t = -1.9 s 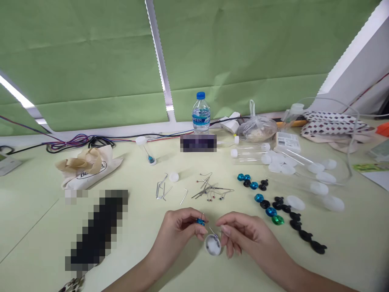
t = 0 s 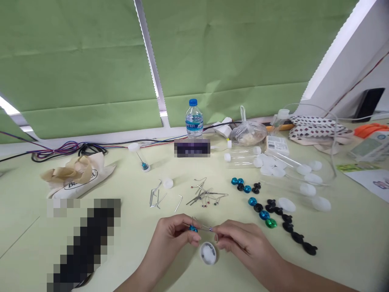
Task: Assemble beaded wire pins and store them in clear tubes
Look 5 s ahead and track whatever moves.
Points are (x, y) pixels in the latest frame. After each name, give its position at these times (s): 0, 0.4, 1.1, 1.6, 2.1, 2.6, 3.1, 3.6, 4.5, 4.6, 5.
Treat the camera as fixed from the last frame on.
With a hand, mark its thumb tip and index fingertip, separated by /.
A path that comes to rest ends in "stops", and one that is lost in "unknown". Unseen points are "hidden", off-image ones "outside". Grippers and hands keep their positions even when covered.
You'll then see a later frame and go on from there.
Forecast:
wire pin with blue beads: (193, 228) (195, 230) (194, 232) (194, 231) (194, 232) (193, 231) (191, 228) (191, 226) (196, 211) stops
short thin metal rod: (208, 229) (215, 235) (216, 236) (217, 238) (211, 235) (209, 236) (205, 230) (208, 227) hidden hidden hidden
left hand: (201, 233)/(202, 229) (202, 237)/(202, 231) (205, 236)/(205, 237) (203, 234)/(204, 238) (205, 237)/(204, 238) (203, 236)/(204, 237) (202, 231)/(202, 233) (201, 229)/(201, 231) (203, 211)/(205, 215) (204, 213)/(206, 217) (204, 216)/(205, 218)
right hand: (218, 240)/(211, 237) (220, 236)/(213, 240) (228, 248)/(212, 241) (215, 239)/(208, 234) (218, 231)/(209, 230) (216, 235)/(210, 244) (221, 243)/(207, 235) (218, 232)/(207, 228) (213, 218)/(200, 213) (214, 216)/(201, 213) (214, 215)/(203, 214)

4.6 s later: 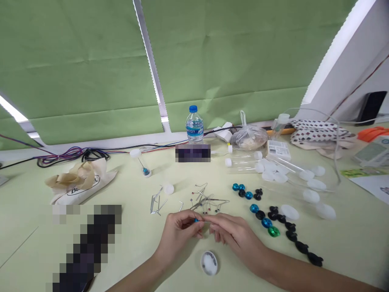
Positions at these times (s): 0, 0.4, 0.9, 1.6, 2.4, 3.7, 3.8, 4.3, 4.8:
wire pin with blue beads: (196, 220) (196, 221) (199, 221) (196, 216) (194, 216) (197, 219) (199, 223) (201, 225) (202, 227)
short thin metal rod: hidden hidden (208, 215) (208, 221) (209, 214) (209, 223) (209, 224) (209, 224) (208, 227)
left hand: (205, 221)/(206, 225) (205, 224)/(206, 226) (206, 227)/(205, 225) (201, 218)/(204, 213) (195, 212)/(202, 211) (202, 221)/(202, 219) (206, 226)/(204, 223) (206, 230)/(204, 228) (206, 232)/(205, 232)
right hand: (215, 224)/(201, 220) (215, 223)/(204, 221) (214, 218)/(205, 221) (215, 219)/(212, 227) (220, 211)/(214, 217) (216, 223)/(214, 229) (216, 224)/(215, 233) (215, 227)/(213, 232) (221, 233)/(211, 229)

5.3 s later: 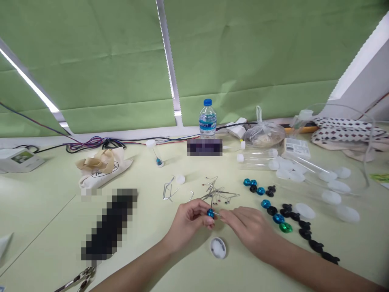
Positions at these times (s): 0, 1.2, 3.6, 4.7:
wire pin with blue beads: (210, 213) (198, 203) (201, 206) (213, 225)
short thin metal rod: (218, 215) (238, 210) (178, 177) (178, 177)
black plastic cap with stem: (270, 193) (270, 193) (270, 191) (233, 230)
left hand: (215, 219)/(214, 216) (200, 206)/(201, 201) (200, 205)/(201, 204) (217, 229)/(216, 220)
right hand: (228, 219)/(221, 218) (242, 207)/(246, 219) (268, 182)/(277, 184) (232, 233)/(224, 226)

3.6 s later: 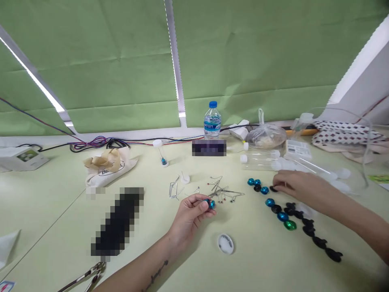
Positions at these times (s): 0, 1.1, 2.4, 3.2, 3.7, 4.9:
wire pin with blue beads: (210, 204) (222, 221) (226, 230) stops
black plastic cap with stem: (274, 189) (241, 226) (239, 234) stops
left hand: (208, 202)/(209, 201) (226, 224)/(224, 216) (234, 238)/(226, 228) (239, 249)/(227, 233) (239, 246)/(229, 233) (237, 246)/(226, 230)
right hand: (273, 180)/(281, 183) (240, 228)/(233, 222) (247, 233)/(241, 237) (247, 242)/(239, 232) (252, 247)/(244, 234) (251, 242)/(241, 237)

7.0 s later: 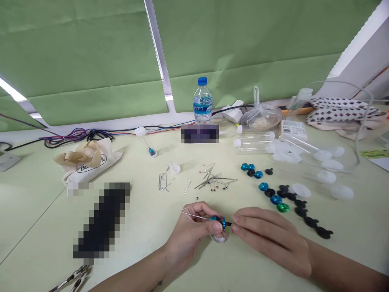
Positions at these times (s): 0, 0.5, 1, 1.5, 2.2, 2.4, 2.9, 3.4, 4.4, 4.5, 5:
wire pin with blue beads: (218, 221) (220, 222) (219, 224) (219, 224) (219, 222) (219, 222) (217, 218) (213, 212) stops
black plastic cap with stem: (230, 224) (230, 225) (230, 226) (235, 228) (233, 223) (232, 222) (232, 223) (228, 215) stops
left hand: (224, 226)/(217, 221) (228, 231)/(218, 222) (228, 238)/(218, 224) (228, 239)/(220, 223) (230, 238)/(220, 221) (229, 234)/(220, 221) (226, 224)/(218, 218) (221, 217)/(214, 211) (223, 222)/(216, 215) (223, 223)/(217, 216) (221, 220)/(215, 213)
right hand: (249, 237)/(236, 233) (249, 239)/(235, 234) (246, 232)/(232, 228) (237, 230)/(232, 229) (232, 226)/(229, 216) (231, 216)/(227, 211) (230, 207)/(222, 210) (232, 219)/(226, 215) (232, 218)/(227, 217) (232, 218)/(226, 218) (230, 220)/(225, 215)

